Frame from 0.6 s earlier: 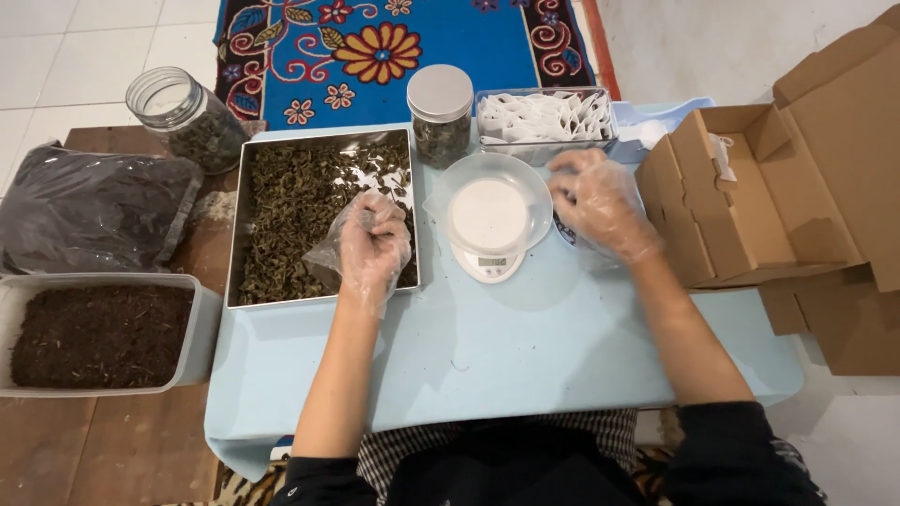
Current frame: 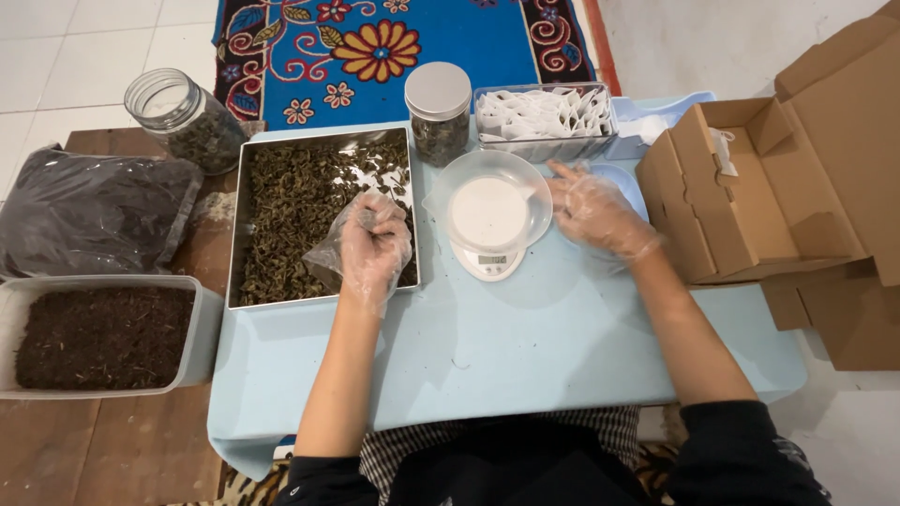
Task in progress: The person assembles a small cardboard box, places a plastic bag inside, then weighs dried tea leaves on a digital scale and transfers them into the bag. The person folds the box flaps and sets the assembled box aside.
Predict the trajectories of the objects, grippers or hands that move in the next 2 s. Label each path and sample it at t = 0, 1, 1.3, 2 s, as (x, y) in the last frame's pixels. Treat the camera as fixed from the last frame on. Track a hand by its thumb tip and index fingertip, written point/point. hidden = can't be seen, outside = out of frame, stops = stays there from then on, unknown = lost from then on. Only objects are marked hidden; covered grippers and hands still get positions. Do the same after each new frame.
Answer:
right hand: (555, 213)/(538, 203) (530, 269)/(519, 265) (522, 293)/(506, 270) (520, 298)/(511, 287)

